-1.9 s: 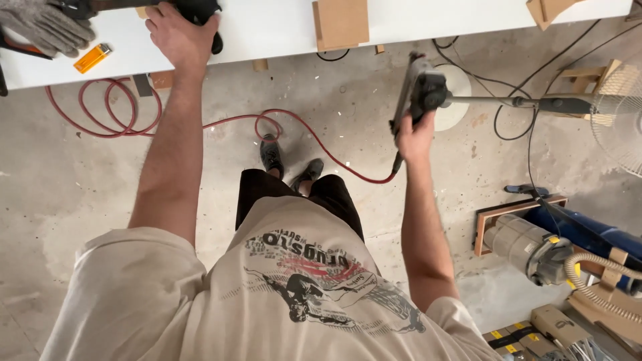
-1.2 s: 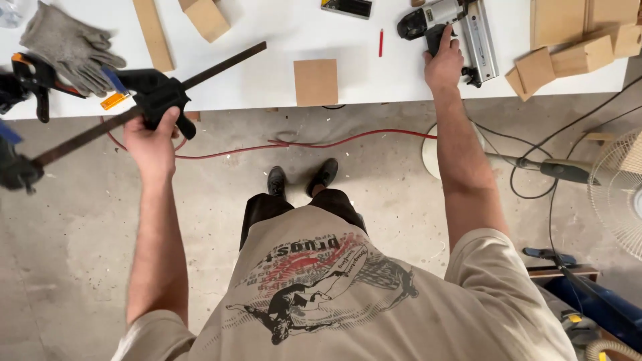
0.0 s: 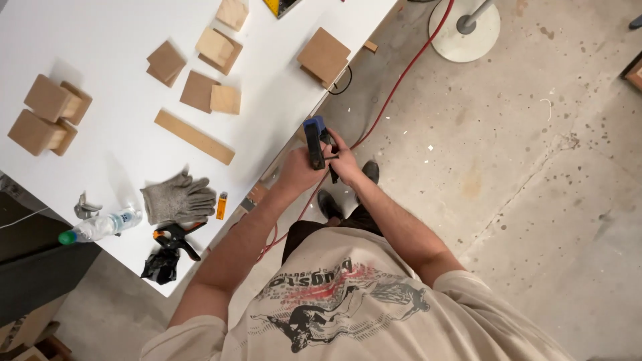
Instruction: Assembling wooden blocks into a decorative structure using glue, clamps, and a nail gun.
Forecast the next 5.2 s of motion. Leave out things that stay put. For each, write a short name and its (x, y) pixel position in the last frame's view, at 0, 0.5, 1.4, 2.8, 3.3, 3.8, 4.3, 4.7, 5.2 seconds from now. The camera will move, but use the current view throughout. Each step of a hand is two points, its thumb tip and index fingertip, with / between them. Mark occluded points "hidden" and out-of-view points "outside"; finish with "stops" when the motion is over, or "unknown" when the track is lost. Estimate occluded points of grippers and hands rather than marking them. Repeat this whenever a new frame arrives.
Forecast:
black bar clamp with blue pads: (318, 143) (316, 111) (312, 99) (307, 98) (305, 97) (306, 93) (309, 94) (316, 89) (321, 92)
stacked wooden block assembly: (323, 56) (323, 56) (328, 68) (329, 71) (328, 73) (328, 72) (328, 70) (332, 68) (341, 66)
left hand: (332, 154)/(328, 154) (302, 116)/(304, 111) (339, 59)/(329, 45) (334, 50)/(327, 49) (331, 42)/(326, 49) (328, 37)/(323, 51) (327, 36)/(323, 49) (330, 35)/(331, 42) (350, 21)/(338, 29)
right hand: (321, 143)/(330, 128) (309, 124)/(324, 119) (309, 114)/(316, 105) (305, 121)/(312, 123) (305, 118)/(306, 123) (307, 113)/(312, 118) (306, 114)/(305, 127) (309, 119)/(326, 124) outside

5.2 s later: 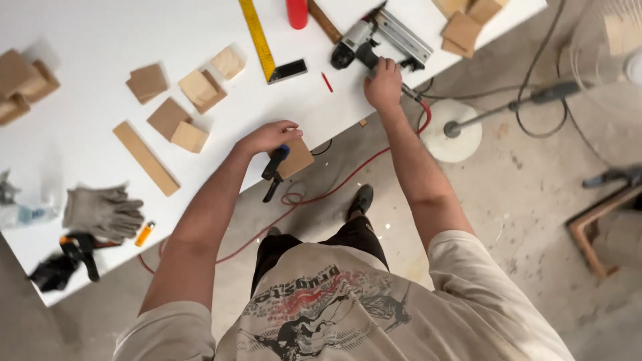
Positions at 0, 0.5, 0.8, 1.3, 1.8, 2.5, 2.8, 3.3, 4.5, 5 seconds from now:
pneumatic nail gun: (376, 42) (388, 65) (370, 204) (325, 207) (311, 210) (313, 196) (313, 194) (318, 192) (308, 201) (311, 196)
left hand: (304, 133)/(298, 129) (256, 199)/(263, 203) (329, 192)/(337, 188) (304, 168)/(308, 167) (298, 167)/(302, 170) (307, 162)/(311, 166) (307, 162)/(312, 165) (307, 160)/(311, 164) (293, 168)/(297, 173) (297, 167)/(302, 169)
right hand: (368, 81)/(381, 65) (387, 88)/(394, 86) (370, 194)/(378, 212) (334, 203)/(340, 222) (320, 200)/(326, 221) (312, 197)/(319, 218) (313, 196)/(318, 217) (318, 195)/(323, 215) (308, 202)/(314, 202) (303, 198)/(310, 197)

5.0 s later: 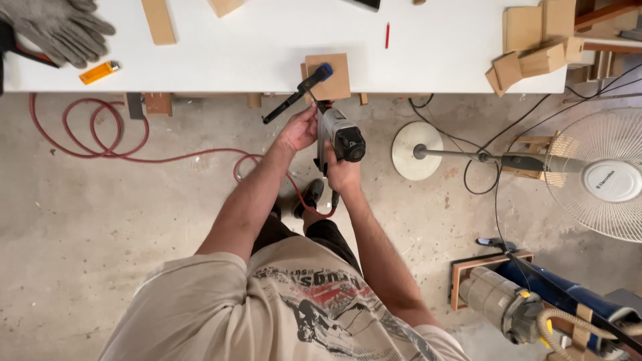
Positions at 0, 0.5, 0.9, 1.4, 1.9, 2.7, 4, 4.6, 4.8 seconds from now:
pneumatic nail gun: (340, 137) (348, 174) (422, 160) (477, 42) (474, 10) (465, 21) stops
black bar clamp with blue pads: (301, 89) (301, 89) (301, 89) (301, 89) (304, 89) (308, 91) (296, 100) (299, 110) (272, 106)
left hand: (315, 103)/(319, 109) (324, 128)/(326, 137) (299, 130)/(299, 130) (294, 117)/(290, 115) (303, 104)/(296, 97) (308, 100)/(295, 99) (298, 105)/(293, 99) (298, 119)/(292, 106) (279, 113)/(267, 120)
right hand: (332, 135)/(333, 138) (338, 177)/(337, 198) (403, 168)/(402, 168) (450, 59)/(467, 47) (448, 35)/(470, 17) (282, 122)/(283, 118) (288, 110)/(277, 115) (315, 101)/(341, 65) (322, 101)/(339, 67)

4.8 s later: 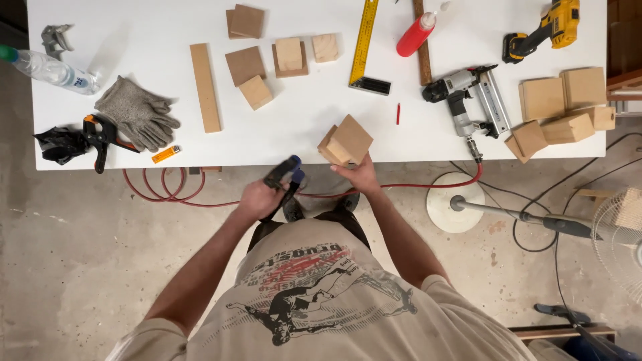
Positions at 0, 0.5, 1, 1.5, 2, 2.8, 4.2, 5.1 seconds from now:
black bar clamp with blue pads: (284, 178) (198, 147) (220, 128) (227, 120) stops
stacked wooden block assembly: (346, 142) (352, 143) (371, 157) (383, 178) (378, 167) (361, 100) (348, 122) (356, 137)
left hand: (289, 184)/(282, 188) (150, 127)/(172, 138) (183, 116)/(199, 123) (194, 110)/(202, 119) (344, 177)/(357, 153) (361, 130)/(345, 120) (344, 120)/(335, 115) (369, 132)/(350, 121)
right hand: (330, 170)/(347, 141) (337, 185)/(349, 147) (339, 187)/(366, 146) (366, 169)/(421, 145) (404, 161)/(431, 151) (417, 118)/(416, 94) (367, 144)/(368, 140) (379, 150)/(373, 149)

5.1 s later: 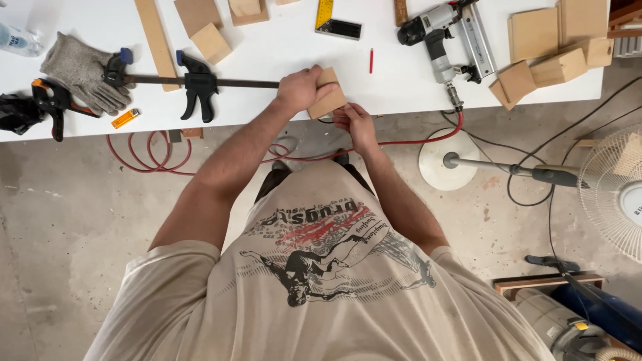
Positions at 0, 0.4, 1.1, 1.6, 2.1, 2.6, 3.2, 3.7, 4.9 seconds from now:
left hand: (335, 86)/(316, 75) (324, 69)/(304, 79) (321, 71)/(300, 74) (326, 72)/(305, 74) (328, 70)/(303, 77) (249, 198)/(248, 206) (137, 279)/(141, 278) outside outside
right hand: (345, 106)/(341, 105) (351, 112)/(350, 116) (347, 101)/(343, 104) (344, 103)/(339, 104) (343, 110)/(341, 112) (295, 168)/(299, 167) (129, 207)/(140, 205) outside outside

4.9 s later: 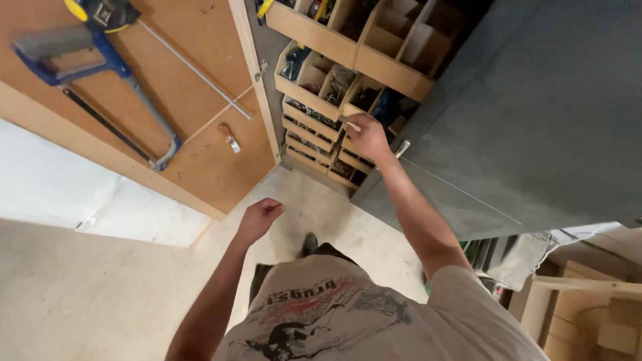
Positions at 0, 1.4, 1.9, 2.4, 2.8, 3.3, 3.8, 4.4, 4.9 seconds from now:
wooden tool drawer with dividers: (316, 25) outside outside outside hidden hidden hidden hidden hidden
small metal nail punch: hidden hidden (360, 1) (405, 140) outside outside outside outside outside
left hand: (285, 209)/(281, 207) (303, 46)/(299, 37) (308, 44)/(305, 36) (327, 64)/(326, 52) (436, 360)/outside outside outside outside outside
right hand: (348, 129)/(347, 123) (359, 34)/(363, 40) (371, 16)/(376, 19) (411, 142)/(431, 127) outside outside outside outside outside

